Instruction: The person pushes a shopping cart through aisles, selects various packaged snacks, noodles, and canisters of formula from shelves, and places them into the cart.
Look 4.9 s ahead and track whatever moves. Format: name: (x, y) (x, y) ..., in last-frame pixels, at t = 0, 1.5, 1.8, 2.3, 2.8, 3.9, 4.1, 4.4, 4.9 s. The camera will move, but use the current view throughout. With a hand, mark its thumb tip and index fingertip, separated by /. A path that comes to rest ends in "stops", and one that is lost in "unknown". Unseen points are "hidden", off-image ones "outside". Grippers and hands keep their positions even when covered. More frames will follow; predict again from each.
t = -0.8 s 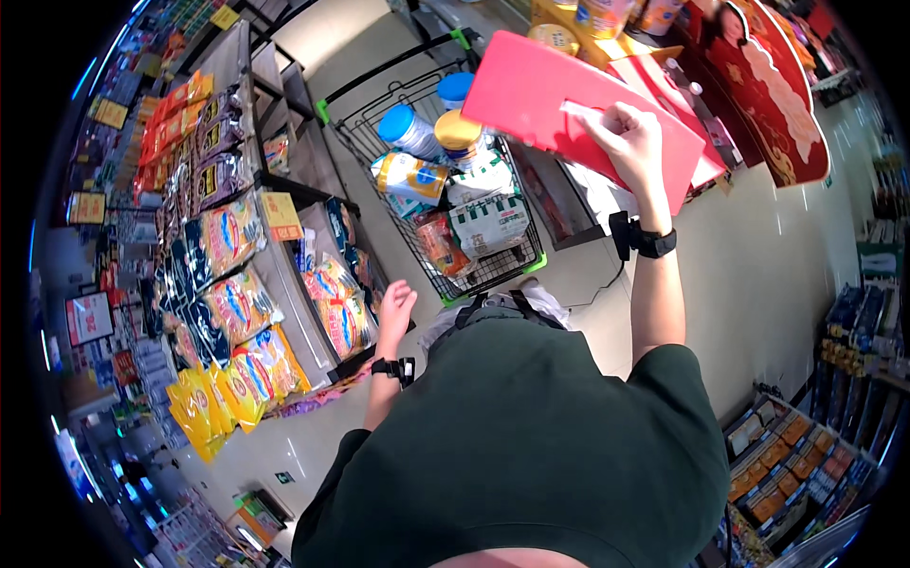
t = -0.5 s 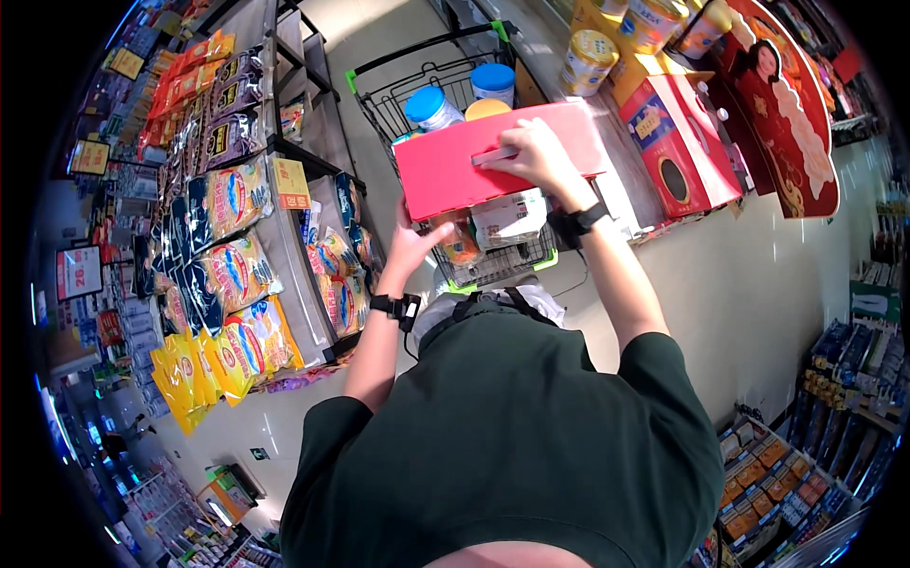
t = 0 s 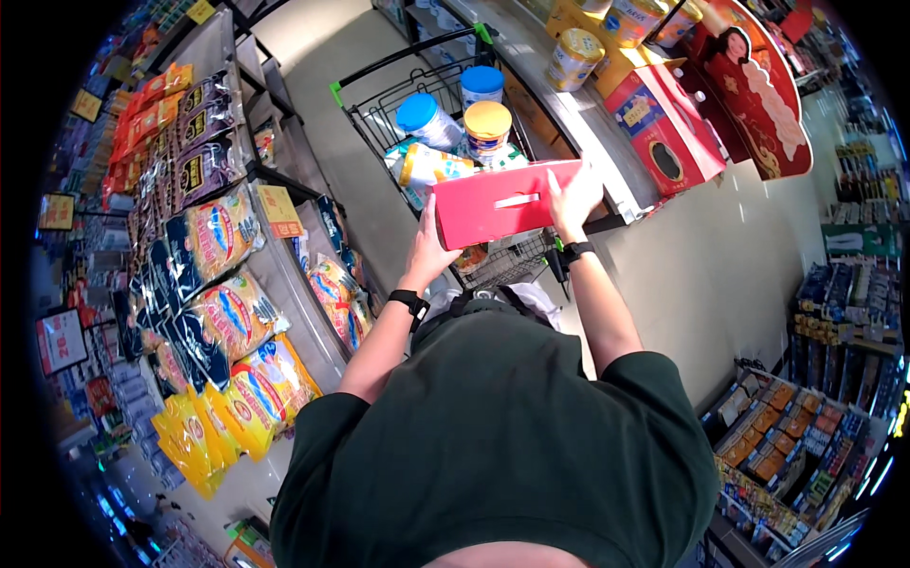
red gift box: (509, 203) (482, 197) stops
left hand: (463, 245)/(431, 197) (400, 295)/(396, 276) (404, 288)/(399, 277) (453, 308)/(448, 297) (518, 298)/(508, 286) (576, 295)/(568, 292) (571, 327)/(562, 324) (589, 383)/(576, 379) (581, 422)/(571, 417)
right hand: (548, 172)/(577, 158) (530, 375)/(528, 374) (547, 365)/(548, 363) (574, 398)/(572, 395) (591, 403)/(589, 400) (692, 340)/(687, 338) (691, 339)/(683, 337) (695, 351)/(690, 347) (689, 358)/(685, 354)

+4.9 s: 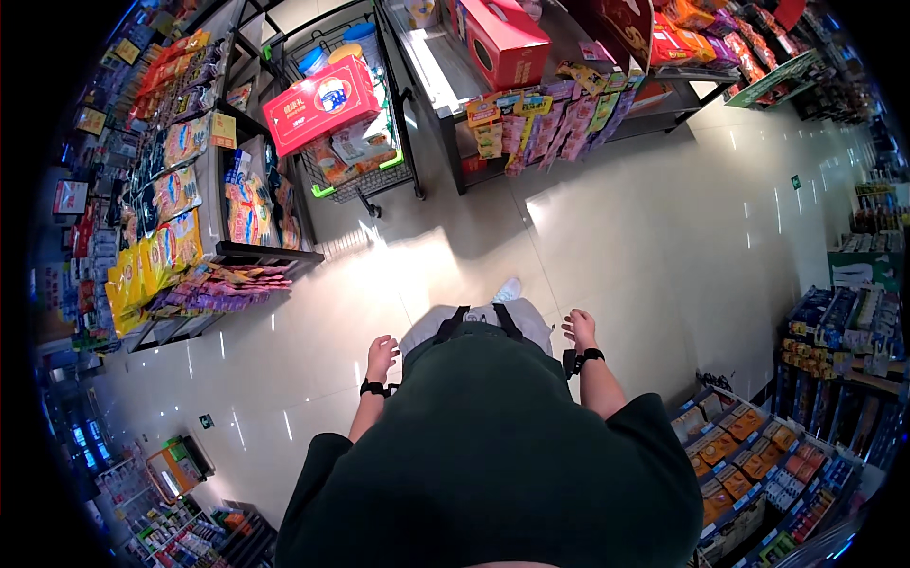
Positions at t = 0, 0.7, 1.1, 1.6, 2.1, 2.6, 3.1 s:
left hand: (394, 340)/(391, 337) (192, 530)/(186, 524) unknown
right hand: (570, 311)/(570, 309) (506, 337)/(509, 329) (476, 314)/(480, 307) (440, 257)/(443, 253) (396, 218)/(398, 219) (341, 222)/(345, 197) (343, 228)/(349, 207)

